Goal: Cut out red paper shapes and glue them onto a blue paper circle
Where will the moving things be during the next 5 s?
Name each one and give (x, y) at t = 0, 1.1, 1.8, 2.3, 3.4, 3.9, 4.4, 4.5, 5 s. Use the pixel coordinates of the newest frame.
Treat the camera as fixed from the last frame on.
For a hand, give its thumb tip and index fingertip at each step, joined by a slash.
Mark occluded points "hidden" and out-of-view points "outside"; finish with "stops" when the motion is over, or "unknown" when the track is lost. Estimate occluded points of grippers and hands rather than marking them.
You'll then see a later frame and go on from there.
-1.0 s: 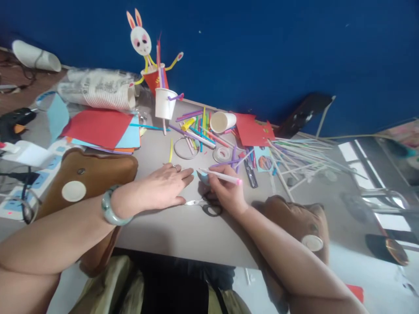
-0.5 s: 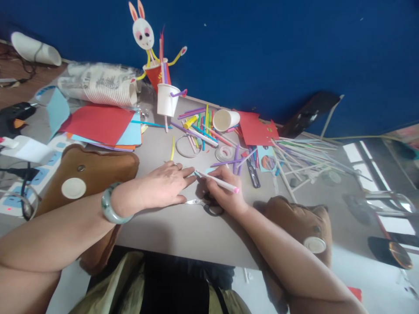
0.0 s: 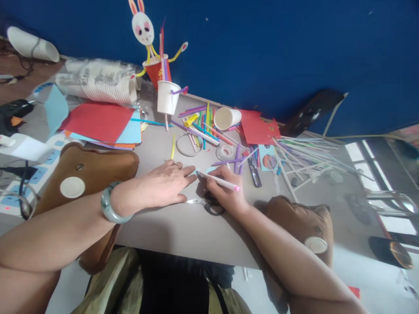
white marker with pink end: (219, 181) (218, 181) (218, 181) (218, 181) (225, 170) (221, 173) stops
right hand: (209, 178)/(210, 179) (207, 178)/(209, 180) (208, 178)/(209, 180) (208, 178)/(210, 180) (209, 166)/(211, 168) (207, 171)/(209, 172) stops

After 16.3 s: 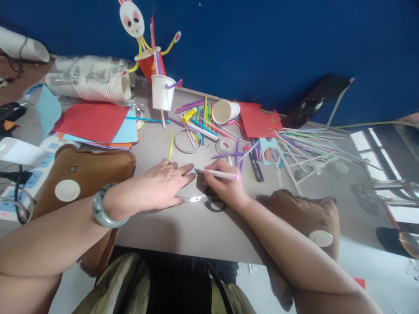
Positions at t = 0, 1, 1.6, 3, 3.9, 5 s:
right hand: (206, 172)/(208, 175) (208, 173)/(210, 176) (210, 171)/(212, 174) (208, 171)/(210, 174) (208, 168)/(208, 166) (205, 173)/(206, 174)

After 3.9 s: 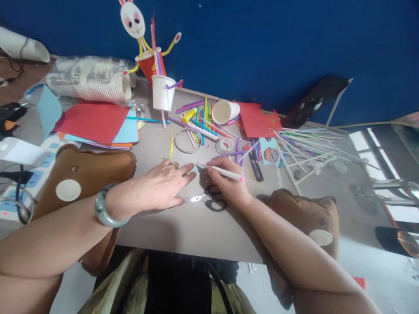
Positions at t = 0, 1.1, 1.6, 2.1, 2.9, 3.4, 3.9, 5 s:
right hand: (208, 168)/(209, 166) (206, 173)/(206, 174) (206, 174)/(207, 176) (206, 174)/(208, 176) stops

